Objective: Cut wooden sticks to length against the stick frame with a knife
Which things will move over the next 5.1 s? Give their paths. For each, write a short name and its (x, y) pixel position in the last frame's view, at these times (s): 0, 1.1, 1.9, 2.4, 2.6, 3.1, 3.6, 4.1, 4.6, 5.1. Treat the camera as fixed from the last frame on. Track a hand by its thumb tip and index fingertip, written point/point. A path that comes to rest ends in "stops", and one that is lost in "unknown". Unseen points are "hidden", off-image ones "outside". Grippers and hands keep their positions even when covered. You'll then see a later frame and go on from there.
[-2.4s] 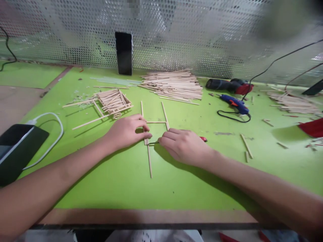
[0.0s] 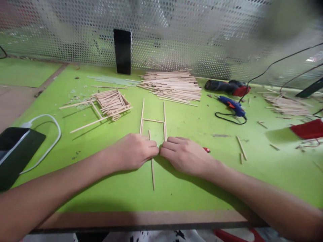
red utility knife: (181, 151) (179, 148) (174, 149) (173, 149) (176, 149) (179, 147) (172, 147) (177, 148) (180, 152) (181, 148)
left hand: (153, 153)/(147, 158) (155, 150)/(148, 154) (160, 158)/(154, 132) (157, 163)/(155, 136) (157, 162)/(155, 135) (153, 150)/(151, 151) (145, 148)/(144, 155) (138, 135)/(139, 131) (156, 159)/(155, 136) (152, 150)/(152, 132)
right hand: (163, 152)/(165, 158) (163, 148)/(165, 154) (154, 153)/(159, 154) (154, 154)/(158, 154) (158, 153)/(159, 153) (163, 149)/(163, 155) (158, 149)/(158, 157) (160, 150)/(160, 153) (160, 152)/(163, 155) (162, 148)/(164, 152)

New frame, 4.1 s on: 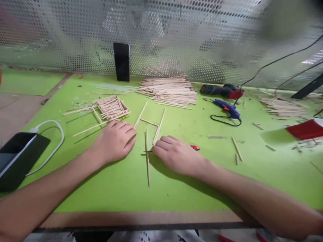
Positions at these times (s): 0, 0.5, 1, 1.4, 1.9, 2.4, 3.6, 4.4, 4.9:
red utility knife: (172, 150) (175, 153) (176, 150) (174, 152) (172, 153) (173, 152) (176, 144) (194, 125) (197, 128)
wooden stick: (148, 158) (150, 164) (151, 157) (150, 161) (147, 162) (147, 161) (148, 146) (138, 126) (148, 142)
left hand: (136, 138)/(137, 134) (152, 160)/(152, 139) (148, 152)/(150, 135) (157, 167)/(156, 137) (155, 163)/(154, 140) (154, 165)/(155, 144) (150, 149)/(138, 157) (134, 133)/(129, 142) (142, 144)/(140, 146)
right hand: (157, 152)/(157, 155) (157, 154)/(160, 157) (158, 150)/(161, 154) (155, 155)/(159, 156) (152, 157)/(156, 156) (156, 154)/(158, 156) (162, 142)/(158, 145) (180, 121)/(177, 122) (165, 140)/(161, 138)

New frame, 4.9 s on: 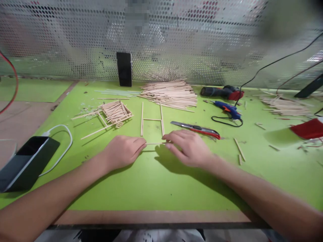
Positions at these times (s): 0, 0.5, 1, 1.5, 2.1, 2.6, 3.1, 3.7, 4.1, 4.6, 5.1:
H-shaped stick frame: (152, 120) (152, 120) (152, 120) (152, 120) (152, 120) (152, 120) (159, 132) (159, 135) stops
wooden stick: (150, 144) (153, 152) (140, 145) (137, 137) (137, 143) (139, 139) (144, 154) (142, 152) (142, 155) (141, 152) (141, 150)
short wooden stick piece: hidden hidden (160, 149) (159, 147) (161, 148) (160, 144) (153, 141) (152, 146) (152, 146) (154, 151) (152, 132)
left hand: (145, 145)/(143, 148) (148, 153)/(143, 157) (145, 147)/(141, 151) (143, 141)/(138, 143) (143, 144)/(130, 150) (143, 139)/(146, 134) (148, 154)/(151, 152) (145, 152)/(150, 149) (145, 154)/(150, 153) (145, 151)/(150, 151) (145, 149)/(146, 152)
right hand: (167, 141)/(163, 139) (163, 151)/(160, 154) (162, 150)/(158, 150) (163, 143)/(158, 144) (160, 147)/(158, 146) (160, 146)/(155, 145) (156, 154)/(151, 145) (158, 156)/(150, 149) (159, 156)/(150, 149) (157, 159)/(155, 158) (154, 129)/(149, 130)

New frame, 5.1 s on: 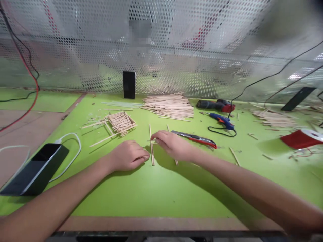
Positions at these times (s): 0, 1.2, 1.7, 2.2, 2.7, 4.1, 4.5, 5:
wooden stick: (144, 158) (179, 153) (167, 155) (176, 158) (186, 169) (190, 176) (188, 195) (180, 184)
left hand: (148, 157)/(148, 160) (163, 172)/(170, 167) (156, 159)/(159, 143) (151, 157)/(156, 152) (156, 170)/(159, 167) (144, 150)/(151, 149) (145, 150)/(149, 151) (151, 156)/(155, 145)
right hand: (156, 138)/(151, 139) (177, 154)/(172, 152) (176, 159)/(179, 165) (188, 161)/(196, 168) (193, 171)/(203, 169) (177, 175)/(185, 185) (173, 186)/(183, 194) (168, 180)/(178, 188)

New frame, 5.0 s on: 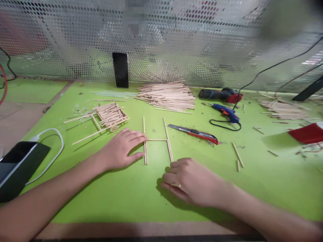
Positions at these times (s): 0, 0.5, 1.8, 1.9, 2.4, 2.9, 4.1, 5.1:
red utility knife: (194, 133) (194, 133) (194, 133) (194, 133) (191, 131) (191, 129) (182, 149) (178, 168)
H-shaped stick frame: (156, 140) (157, 145) (157, 148) stops
wooden stick: (175, 185) (171, 163) (148, 163) stops
left hand: (145, 153)/(149, 141) (144, 157)/(150, 148) (146, 160)/(151, 154) (146, 161)/(151, 156) stops
right hand: (162, 182)/(172, 189) (167, 156)/(171, 162) (155, 177)/(147, 162) (155, 176)/(147, 163) (184, 130)/(184, 124) (184, 128)/(185, 126) (177, 149)/(172, 149) (164, 171)/(164, 176)

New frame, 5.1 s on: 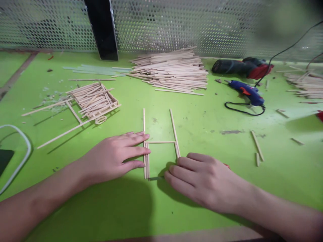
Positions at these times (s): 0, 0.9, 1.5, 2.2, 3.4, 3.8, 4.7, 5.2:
red utility knife: (189, 173) (190, 173) (191, 173) (191, 173) (190, 175) (191, 176) (193, 178) (190, 178)
left hand: (145, 164)/(151, 151) (145, 164)/(151, 151) (146, 165)/(151, 151) (146, 170)/(152, 150) (149, 171)/(151, 150) (149, 168)/(152, 140) (151, 173)/(150, 172) (152, 174)/(151, 172)

